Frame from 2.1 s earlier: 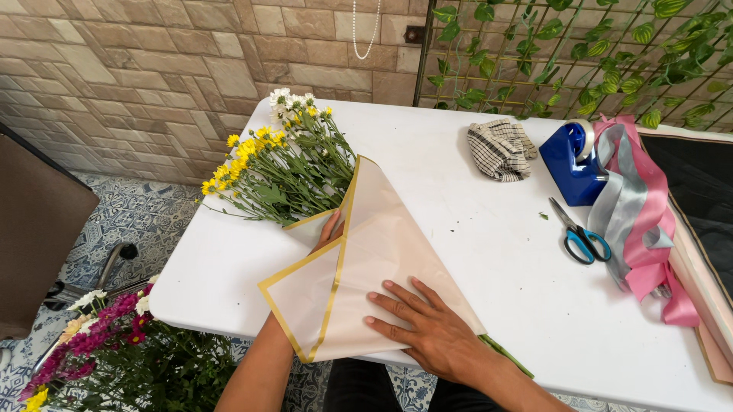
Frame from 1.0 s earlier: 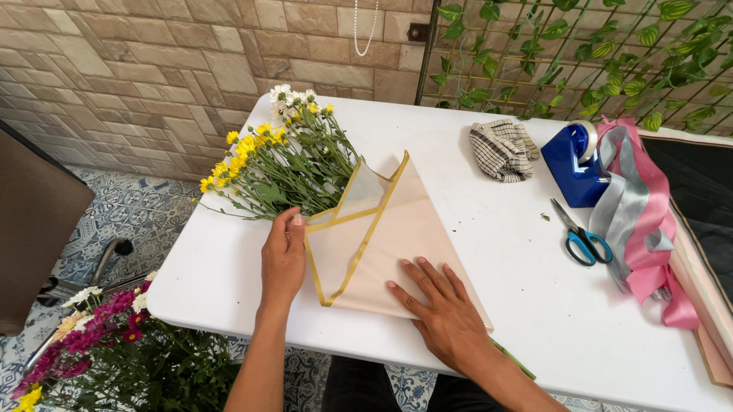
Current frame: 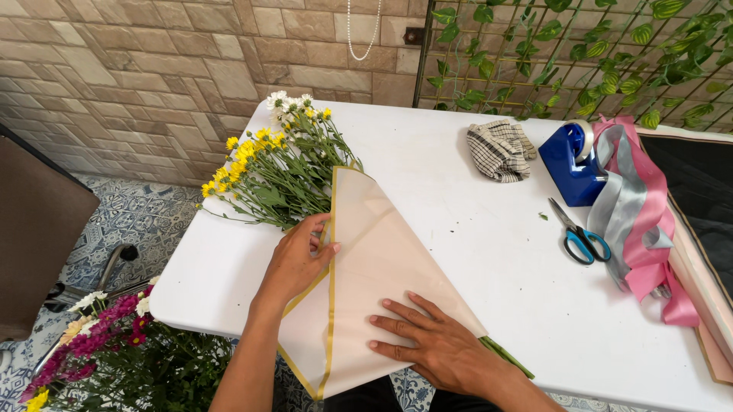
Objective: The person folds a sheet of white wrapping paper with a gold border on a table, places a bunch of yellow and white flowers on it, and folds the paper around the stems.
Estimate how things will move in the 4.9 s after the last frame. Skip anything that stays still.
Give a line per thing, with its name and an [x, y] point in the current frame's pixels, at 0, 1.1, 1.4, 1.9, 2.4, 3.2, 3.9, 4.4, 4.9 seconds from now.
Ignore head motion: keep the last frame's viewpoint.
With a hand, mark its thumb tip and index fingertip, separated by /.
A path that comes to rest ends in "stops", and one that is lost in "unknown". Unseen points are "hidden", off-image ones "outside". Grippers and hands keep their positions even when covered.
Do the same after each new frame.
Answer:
gold-bordered wrapping paper: [372, 280] [369, 284] [371, 285] [367, 275] [368, 276] [431, 225] [450, 238] stops
left hand: [335, 247]/[330, 218] [331, 248]/[329, 216] [330, 249]/[330, 217] [422, 324]/[424, 304] [424, 333]/[425, 312] [432, 316]/[434, 282] [460, 302]/[459, 273] [438, 279]/[434, 250] [452, 276]/[454, 256]
right hand: [405, 361]/[368, 345] [406, 351]/[393, 329] [443, 314]/[456, 283] [449, 325]/[463, 304] [454, 328]/[471, 312] [506, 283]/[514, 284] [471, 282]/[480, 254] [471, 262]/[477, 244] [473, 267]/[474, 248]

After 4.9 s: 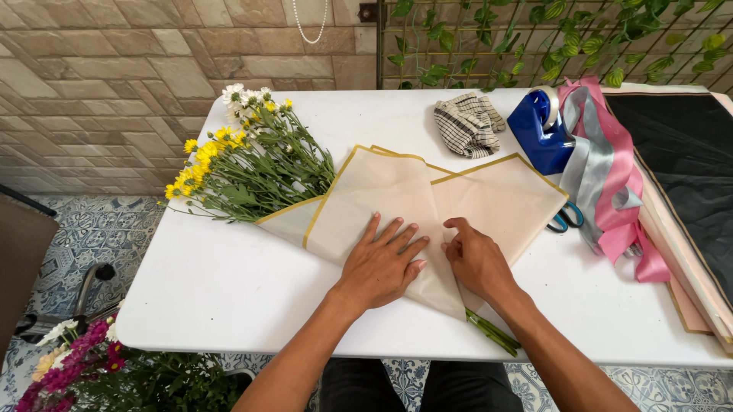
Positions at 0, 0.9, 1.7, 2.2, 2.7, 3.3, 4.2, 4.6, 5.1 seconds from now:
silver-grey satin ribbon: [588, 167] [588, 167] [588, 167] [588, 167] [588, 167] [588, 167] [588, 167] [595, 133] [597, 164]
pink satin ribbon: [616, 199] [616, 199] [616, 199] [616, 199] [616, 199] [616, 199] [616, 199] [601, 144] [617, 219]
left hand: [426, 261]/[428, 240] [440, 208]/[440, 185] [443, 240]/[439, 206] stops
right hand: [449, 248]/[448, 228] [447, 269]/[440, 244] [462, 293]/[450, 272] [568, 132]/[568, 130] [567, 129]/[572, 133] [570, 144]/[574, 159] [563, 156]/[564, 160] [598, 137]/[594, 143] [620, 140]/[617, 139]

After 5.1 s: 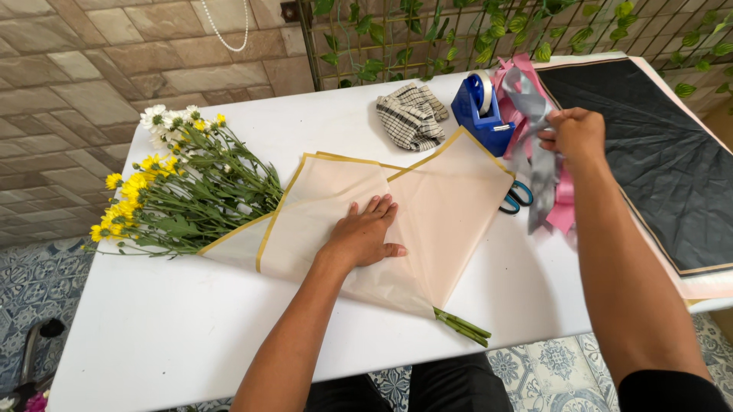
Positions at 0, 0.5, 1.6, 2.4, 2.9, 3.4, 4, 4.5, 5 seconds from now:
gold-bordered wrapping paper: [372, 223] [370, 223] [371, 226] [370, 225] [370, 224] [369, 224] [373, 222] [359, 225] [317, 238]
left hand: [403, 249]/[395, 206] [402, 251]/[392, 207] [398, 255]/[391, 206] [390, 237]/[383, 206] [388, 236]/[381, 205] [389, 234]/[387, 203] [393, 235]/[387, 234] [357, 274]/[355, 248] [355, 302]/[330, 250]
right hand: [555, 115]/[552, 114] [521, 119]/[526, 119] [419, 231]/[410, 214] [401, 238]/[397, 213] [403, 238]/[417, 217] [464, 247]/[505, 220] [435, 249]/[446, 227] [420, 266]/[430, 221] [386, 302]/[361, 278]

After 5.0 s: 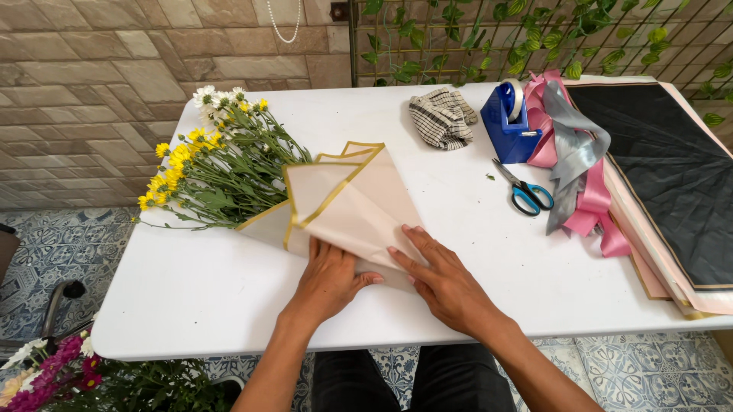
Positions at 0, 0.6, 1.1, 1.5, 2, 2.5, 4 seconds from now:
gold-bordered wrapping paper: [353, 214] [351, 222] [351, 221] [349, 222] [343, 225] [339, 236] [335, 236]
left hand: [382, 277]/[362, 229] [300, 244]/[269, 224] [299, 258]/[265, 230] [302, 263]/[255, 234] [298, 275]/[255, 246] [297, 298]/[257, 258] [351, 328]/[339, 299]
right hand: [412, 277]/[391, 253] [404, 293]/[383, 270] [404, 294]/[382, 271] [404, 295]/[380, 273] [418, 287]/[377, 276] [399, 307]/[373, 284] [399, 308]/[374, 286]

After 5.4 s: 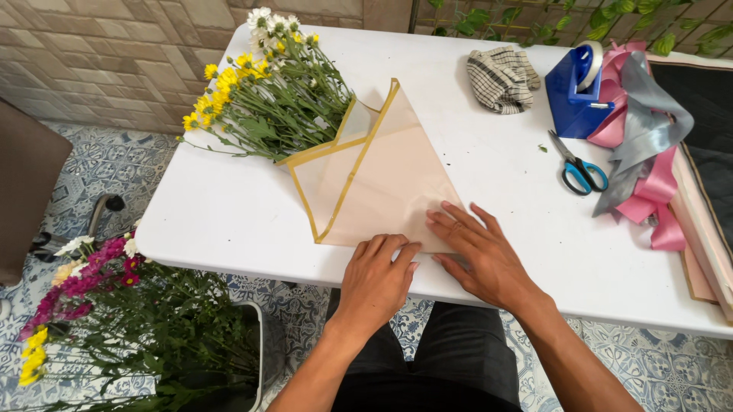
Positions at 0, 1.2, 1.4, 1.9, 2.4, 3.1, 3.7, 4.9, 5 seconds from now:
gold-bordered wrapping paper: [376, 183] [380, 183] [381, 184] [381, 172] [381, 181] [378, 164] [380, 163] [389, 153] [386, 156]
bunch of yellow and white flowers: [267, 94] [268, 91] [267, 92] [270, 90] [271, 89] [265, 75] [268, 72] [272, 63] [270, 71]
left hand: [412, 263]/[418, 248] [429, 274]/[433, 274] [465, 264]/[460, 262] [472, 248]/[450, 242] [464, 239]/[447, 226] [454, 220]/[449, 205] [359, 195]/[349, 184] [355, 171]/[363, 170] [350, 181]/[367, 176]
right hand: [434, 257]/[426, 225] [477, 239]/[480, 265] [478, 238]/[488, 262] [478, 246]/[479, 260] [480, 250]/[481, 255] [482, 244]/[480, 253] [486, 234]/[485, 244] [488, 227]/[491, 245] [483, 235]/[487, 248]

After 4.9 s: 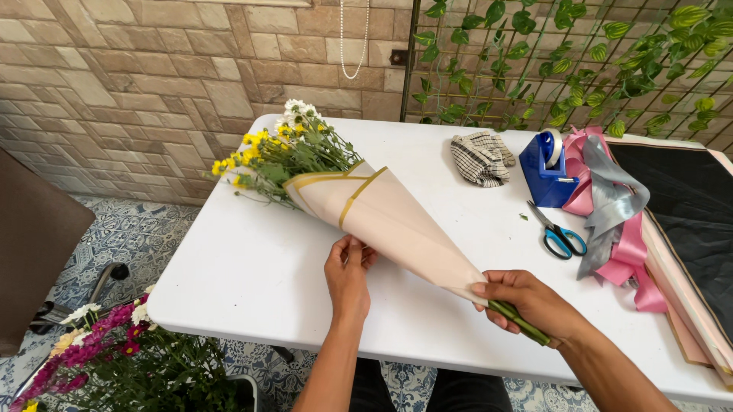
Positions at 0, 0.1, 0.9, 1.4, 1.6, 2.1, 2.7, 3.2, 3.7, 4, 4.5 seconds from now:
gold-bordered wrapping paper: [384, 223] [380, 226] [377, 233] [378, 225] [379, 227] [363, 186] [388, 201] [387, 236] [380, 235] stops
bunch of yellow and white flowers: [286, 152] [285, 158] [285, 164] [289, 165] [288, 166] [253, 136] [287, 111] [288, 170] stops
left hand: [354, 239]/[361, 238] [350, 248]/[365, 243] [386, 249]/[388, 241] [393, 247]/[398, 241] [396, 241]/[398, 239] [416, 201]/[415, 201] [387, 221]/[390, 203] [401, 246]/[392, 221] [405, 236]/[404, 214] [374, 209]/[379, 203] [380, 204]/[370, 194]
right hand: [473, 288]/[478, 306] [470, 296]/[475, 308] [452, 318]/[460, 327] [439, 302]/[422, 260] [425, 277]/[414, 246] [450, 243]/[430, 219] [440, 248]/[435, 241] [429, 256]/[429, 247] [435, 246]/[433, 229] [423, 252]/[419, 231] [422, 254]/[417, 232]

